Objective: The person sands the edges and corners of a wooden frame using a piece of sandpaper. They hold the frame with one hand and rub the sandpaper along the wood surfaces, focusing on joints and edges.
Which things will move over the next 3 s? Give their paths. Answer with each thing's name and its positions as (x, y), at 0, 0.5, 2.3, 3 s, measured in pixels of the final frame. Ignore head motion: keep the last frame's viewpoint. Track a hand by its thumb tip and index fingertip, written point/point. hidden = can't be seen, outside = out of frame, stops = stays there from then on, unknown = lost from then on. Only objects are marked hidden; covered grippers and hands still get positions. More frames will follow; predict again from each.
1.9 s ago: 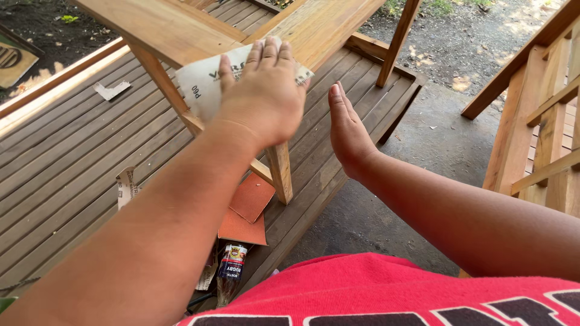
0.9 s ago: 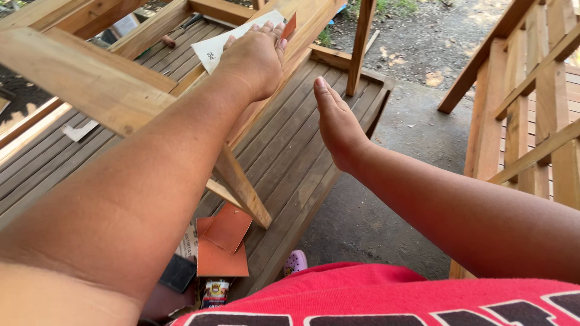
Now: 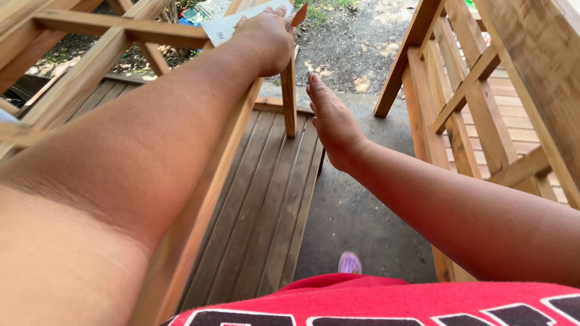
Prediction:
orange sandpaper sheet with white P60 backing: (249, 20) outside hidden (103, 249)
left hand: (291, 27)/(289, 20) outside (292, 70)/(285, 73) (177, 220)/(155, 185)
right hand: (317, 78)/(312, 80) (348, 32)/(339, 41) (310, 81)/(295, 62) (197, 223)/(183, 163)

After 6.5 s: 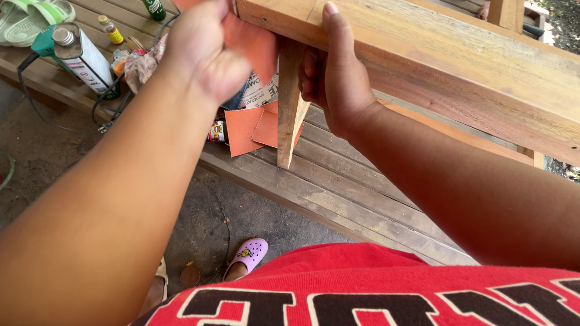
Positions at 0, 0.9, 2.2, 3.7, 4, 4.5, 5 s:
orange sandpaper sheet with white P60 backing: (240, 38) outside (336, 10) outside outside outside outside
left hand: outside (307, 0)/outside (355, 60)/(365, 51) outside outside outside outside
right hand: (331, 7)/(325, 69) (348, 16)/(311, 83) outside outside outside outside outside

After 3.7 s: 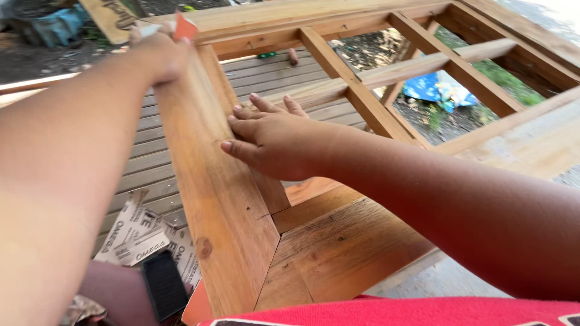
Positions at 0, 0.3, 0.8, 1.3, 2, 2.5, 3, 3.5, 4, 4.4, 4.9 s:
orange sandpaper sheet with white P60 backing: (168, 31) (165, 30) (193, 107) (201, 117) (171, 20) (172, 49) (187, 109) (190, 88) (189, 104) (182, 86) (193, 142)
left hand: (186, 40)/(171, 26) (195, 44)/(180, 28) (208, 124)/(186, 97) (216, 135)/(199, 105) (184, 30)/(172, 20) (187, 58)/(169, 43) (205, 124)/(182, 96) (202, 102)/(182, 76) (212, 119)/(190, 90) (198, 102)/(173, 76) (206, 162)/(196, 140)
right hand: (224, 146)/(231, 114) (227, 142)/(230, 112) (239, 128)/(234, 114) (217, 87)/(227, 95) (232, 97)/(239, 102) (228, 104)/(229, 100) (237, 105)/(225, 97) (243, 108)/(226, 95) (244, 108)/(229, 97) (242, 107)/(226, 93) (232, 95)/(221, 82)

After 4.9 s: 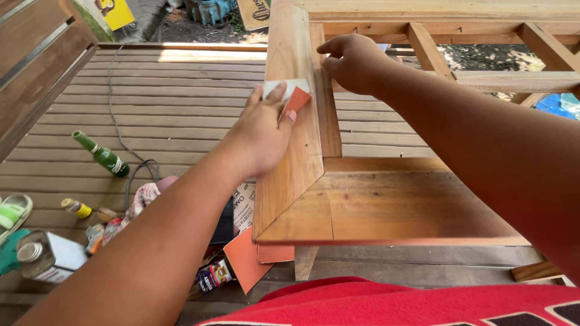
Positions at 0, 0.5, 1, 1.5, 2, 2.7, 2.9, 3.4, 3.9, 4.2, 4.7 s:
orange sandpaper sheet with white P60 backing: (285, 94) (274, 2) (268, 5) (277, 13) (268, 7) outside (241, 19) (239, 68) (232, 110) (236, 142) (249, 99)
left hand: (291, 111)/(287, 95) (278, 13)/outside (278, 16)/outside (282, 24)/(272, 16) (274, 18)/(269, 28) outside (248, 16)/(271, 11) (252, 64)/(275, 64) (245, 113)/(278, 110) (243, 144)/(272, 137) (254, 97)/(291, 94)
right hand: (326, 63)/(320, 52) (290, 91)/(295, 63) (282, 90)/(291, 63) (299, 68)/(308, 43) (292, 74)/(303, 46) (290, 71)/(302, 42) (288, 71)/(300, 42) (292, 70)/(299, 41) (284, 92)/(292, 59) (280, 95)/(294, 59) (284, 84)/(297, 55)

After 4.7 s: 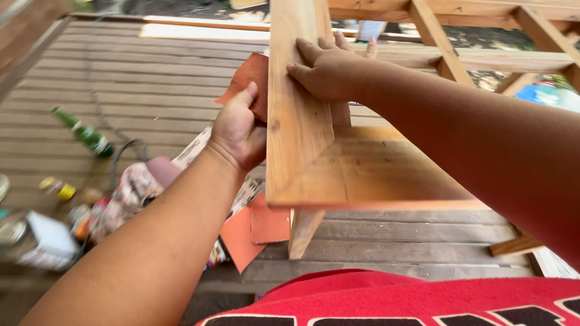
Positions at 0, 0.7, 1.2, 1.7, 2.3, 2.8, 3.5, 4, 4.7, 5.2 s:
orange sandpaper sheet with white P60 backing: (249, 81) (264, 18) outside (330, 6) (163, 16) (212, 45) (268, 77) (272, 48) (270, 51) (269, 53)
left hand: (254, 80)/(292, 79) outside outside (338, 19)/(319, 31) (169, 10)/(174, 27) (287, 63)/(307, 72) (294, 86)/(306, 82) (292, 51)/(308, 52) (275, 17)/(298, 17) (291, 58)/(307, 58)
right hand: (286, 67)/(299, 38) (289, 60)/(289, 34) (282, 71)/(285, 46) (341, 61)/(356, 40) (352, 89)/(349, 64) (308, 88)/(309, 56) (297, 65)/(309, 35) (295, 61)/(309, 33) (283, 69)/(302, 37) (284, 65)/(303, 35)

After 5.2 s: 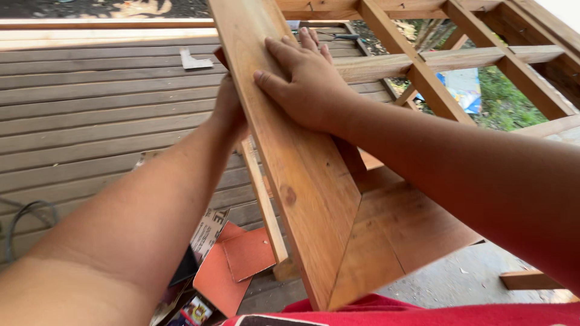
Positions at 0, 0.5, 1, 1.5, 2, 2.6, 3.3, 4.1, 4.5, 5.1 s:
orange sandpaper sheet with white P60 backing: (221, 57) (227, 132) (232, 167) (236, 199) (242, 202) (169, 79) (426, 142) (553, 98) (511, 52) (514, 68)
left hand: (251, 62)/(265, 60) (260, 139)/(279, 130) (247, 174)/(251, 165) (254, 197)/(250, 182) (249, 196)/(252, 184) (193, 104)/(180, 126) (486, 173)/(481, 149) outside/(572, 119) (540, 69)/(519, 63) (539, 83)/(518, 76)
right hand: (259, 76)/(271, 37) (278, 112)/(281, 69) (306, 162)/(295, 113) (319, 168)/(308, 117) (323, 175)/(312, 121) (354, 193)/(347, 123) (524, 78)/(487, 75) outside outside/(577, 114) outside/(553, 102)

